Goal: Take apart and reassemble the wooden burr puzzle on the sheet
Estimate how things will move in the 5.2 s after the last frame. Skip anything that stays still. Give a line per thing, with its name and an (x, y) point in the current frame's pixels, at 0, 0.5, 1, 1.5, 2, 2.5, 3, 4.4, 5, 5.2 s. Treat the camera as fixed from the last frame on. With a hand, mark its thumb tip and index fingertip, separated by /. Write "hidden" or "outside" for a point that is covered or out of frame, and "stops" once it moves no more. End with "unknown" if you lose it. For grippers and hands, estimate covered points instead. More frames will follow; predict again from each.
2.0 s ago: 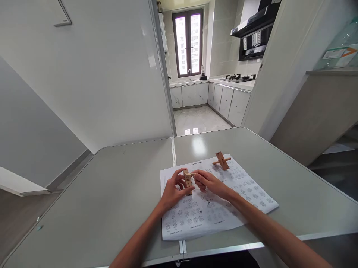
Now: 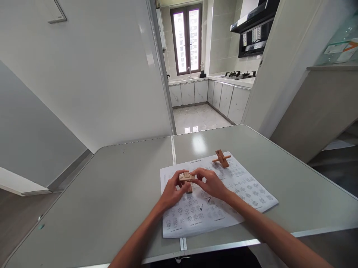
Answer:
light wooden burr puzzle: (185, 179) (185, 179) (179, 171) (185, 177) (188, 180) (187, 181) (186, 178) (210, 160) stops
light notched wooden block: (186, 176) (187, 175) (179, 169) (185, 174) hidden hidden hidden hidden hidden hidden
light notched wooden block: (189, 189) (189, 189) (191, 182) (191, 180) hidden hidden hidden hidden hidden hidden
left hand: (190, 183)/(190, 173) (194, 188)/(188, 170) (187, 178)/(179, 163) (194, 187)/(187, 168) (195, 191)/(190, 172) (197, 192)/(190, 171) (194, 189)/(187, 170) (191, 182)/(192, 183) (191, 189)/(195, 190) (191, 189)/(195, 190)
right hand: (192, 180)/(191, 178) (192, 178)/(191, 173) (190, 192)/(188, 176) (192, 184)/(185, 179) (193, 179)/(194, 188) (191, 178)/(191, 187) (192, 175)/(188, 177) (195, 169)/(198, 174) (192, 173)/(196, 178) (192, 173)/(196, 178)

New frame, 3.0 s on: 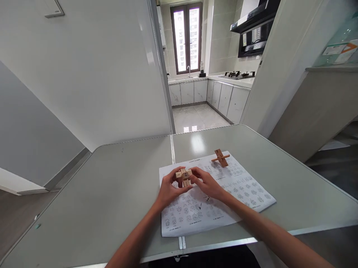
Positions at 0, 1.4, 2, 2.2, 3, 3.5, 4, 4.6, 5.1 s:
light wooden burr puzzle: (185, 177) (210, 159) stops
left hand: (193, 188)/(186, 169) (190, 181)/(191, 183) (190, 188)/(193, 189) stops
right hand: (191, 174)/(187, 176) (194, 168)/(197, 173) (191, 172)/(195, 177) stops

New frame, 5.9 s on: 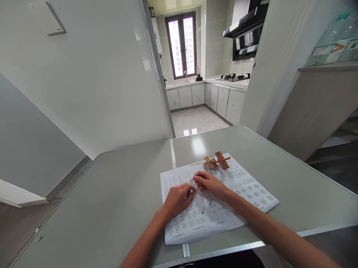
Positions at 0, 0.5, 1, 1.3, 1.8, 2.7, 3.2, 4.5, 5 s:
dark wooden cross puzzle: (222, 160) (222, 160) (222, 160) (222, 160) (222, 160) (221, 159) (205, 158) (184, 177) (184, 180)
left hand: (192, 193)/(196, 193) (193, 193)/(196, 194) (193, 193)/(196, 193) (192, 193)/(196, 193) (192, 192)/(195, 194) (193, 192)/(195, 194) (193, 188)/(194, 185) (185, 185)/(183, 170) (187, 191)/(185, 170)
right hand: (193, 176)/(196, 181) (193, 176)/(196, 181) (193, 176)/(195, 181) (193, 176)/(196, 181) (208, 159)/(210, 167) (217, 155)/(214, 163) (201, 165)/(198, 174) (189, 185)/(194, 195) (190, 184)/(196, 194)

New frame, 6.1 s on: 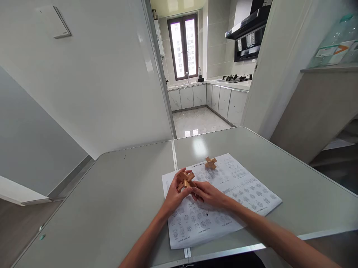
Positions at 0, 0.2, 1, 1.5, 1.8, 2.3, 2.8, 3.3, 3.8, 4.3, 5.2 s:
dark wooden cross puzzle: (187, 179) (187, 181) (189, 183) (190, 180) (191, 180) (193, 184) (196, 186) (196, 185) (194, 183) (191, 185) (174, 165)
left hand: (191, 188)/(186, 169) (191, 188)/(184, 167) (197, 194)/(190, 174) (192, 184)/(188, 173) (186, 177)/(186, 174) (188, 179)/(186, 175) (189, 180)/(187, 177) (189, 180)/(187, 178) (188, 178)/(185, 176) (185, 178)/(184, 176) (175, 171)/(176, 173)
right hand: (192, 187)/(197, 197) (190, 189)/(197, 200) (196, 174)/(197, 183) (197, 173)/(196, 178) (196, 174)/(196, 178) (194, 180)/(192, 182) (191, 190)/(192, 181) (195, 196)/(190, 177) (193, 194)/(188, 181) (193, 185)/(191, 185) (196, 173)/(197, 179)

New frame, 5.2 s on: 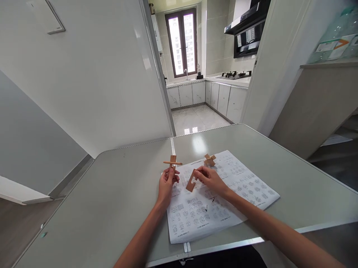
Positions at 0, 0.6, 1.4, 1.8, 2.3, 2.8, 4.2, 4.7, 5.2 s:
dark wooden cross puzzle: (173, 163) (173, 164) (187, 174) (188, 177) (187, 176) (181, 174) stops
dark notched wooden slat: (192, 181) (195, 181) (195, 181) (195, 181) (195, 181) (190, 183) (183, 178) stops
dark slotted wooden slat: (173, 163) (173, 165) (186, 173) (199, 157) (193, 166) (192, 170) (176, 169) stops
left hand: (174, 168)/(175, 171) (177, 169)/(179, 172) (190, 181)/(186, 184) (191, 183)/(190, 188) (185, 180)/(183, 186) (188, 184)/(186, 177) (184, 180)/(182, 172) stops
right hand: (195, 171)/(196, 177) (194, 173)/(193, 173) (194, 177)/(196, 182) (203, 166)/(204, 172) (199, 171)/(200, 178) (199, 167)/(198, 173) (196, 177)/(193, 165) (200, 171)/(201, 158) (203, 169)/(206, 156)

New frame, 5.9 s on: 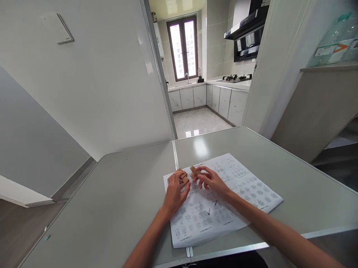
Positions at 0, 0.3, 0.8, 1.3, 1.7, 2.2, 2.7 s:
light wooden burr puzzle: (195, 173) (190, 183) (191, 181) (191, 181) (190, 181) (192, 184) (192, 184)
left hand: (189, 184)/(187, 175) (196, 192)/(192, 176) (193, 188)/(189, 175) (189, 184)/(186, 178) (185, 179)/(182, 173) (193, 193)/(195, 176) (193, 195)/(194, 176)
right hand: (198, 175)/(196, 172) (195, 181)/(194, 182) (196, 175)/(194, 179) (196, 176)/(194, 181) (195, 182)/(190, 188) (198, 185)/(194, 194) (197, 186)/(194, 194)

